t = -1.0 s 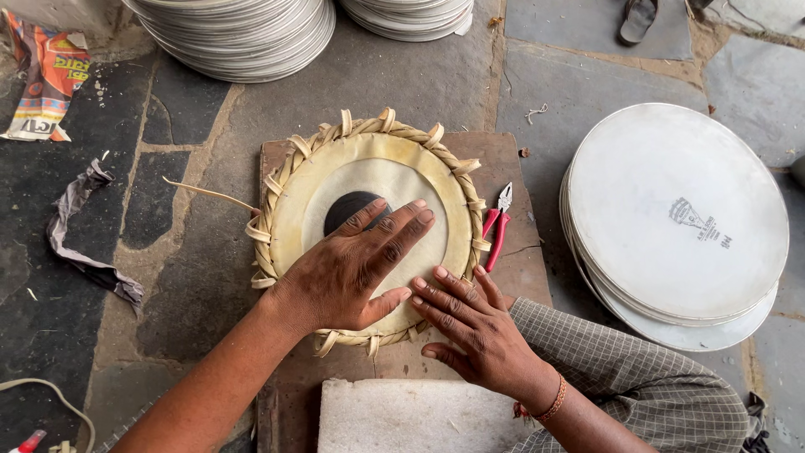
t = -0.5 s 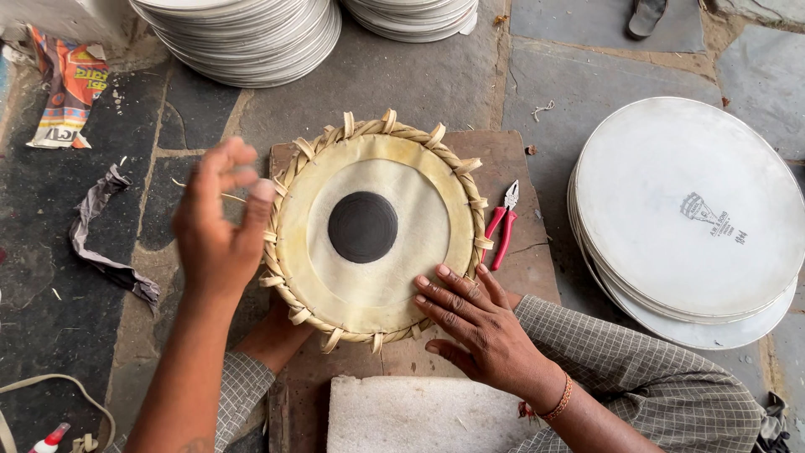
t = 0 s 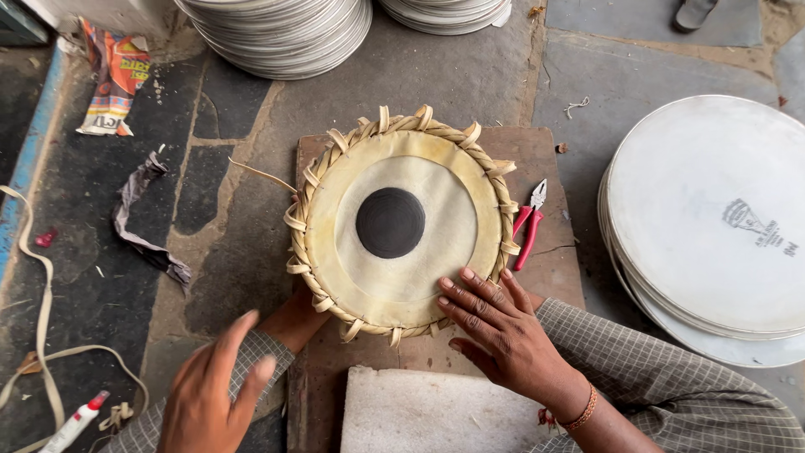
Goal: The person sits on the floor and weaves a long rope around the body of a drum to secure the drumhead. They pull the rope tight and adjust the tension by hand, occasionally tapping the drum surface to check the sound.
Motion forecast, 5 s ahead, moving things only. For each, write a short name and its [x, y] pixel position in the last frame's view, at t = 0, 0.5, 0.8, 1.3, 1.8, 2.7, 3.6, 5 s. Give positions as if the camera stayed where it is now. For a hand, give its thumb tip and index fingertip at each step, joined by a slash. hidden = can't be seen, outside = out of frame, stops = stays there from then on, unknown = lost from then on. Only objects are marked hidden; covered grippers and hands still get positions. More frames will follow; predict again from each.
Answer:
left hand: [286, 289]/[285, 250] [359, 283]/[350, 252] [422, 337]/[410, 235] [414, 343]/[417, 255] [330, 187]/[306, 145] [321, 180]/[308, 148] stops
right hand: [451, 348]/[437, 299] [454, 344]/[437, 301] [451, 345]/[434, 300] [451, 339]/[435, 294] [439, 328]/[439, 259] [414, 249]/[416, 163] [353, 365]/[386, 274] [303, 360]/[333, 273]

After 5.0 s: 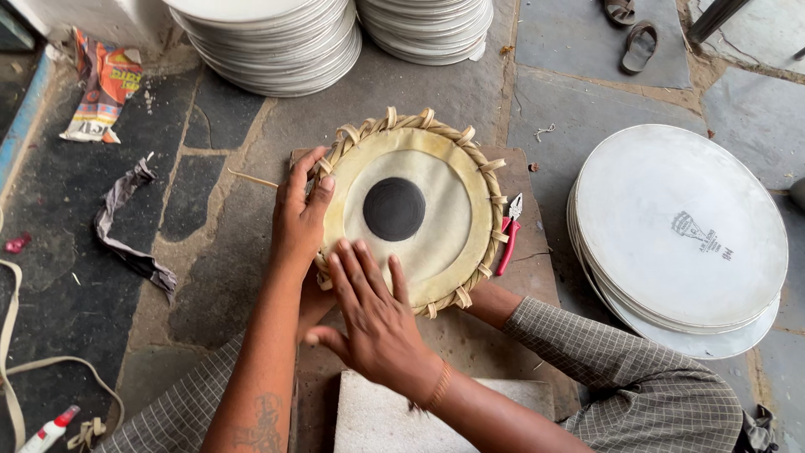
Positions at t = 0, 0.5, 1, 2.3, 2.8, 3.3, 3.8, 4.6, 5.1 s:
tabla drum with laced cream head and black spot: [406, 216] [408, 223] [405, 212] [384, 172] [397, 198] [402, 228] [401, 216] [409, 201] [411, 184]
left hand: [331, 179]/[322, 153] [333, 177]/[326, 151] [291, 159]/[324, 145] [349, 198]/[306, 180] [484, 306]/[444, 250] [316, 207]/[302, 191] [318, 213]/[308, 198] [321, 186]/[308, 175] [392, 306]/[381, 296]
right hand: [319, 342]/[347, 262] [442, 297]/[467, 230] [327, 264]/[327, 190] [469, 201]/[502, 168] [464, 227]/[460, 205] [417, 288]/[434, 276] [387, 311]/[418, 286] [457, 311]/[464, 262] [446, 268]/[439, 248]

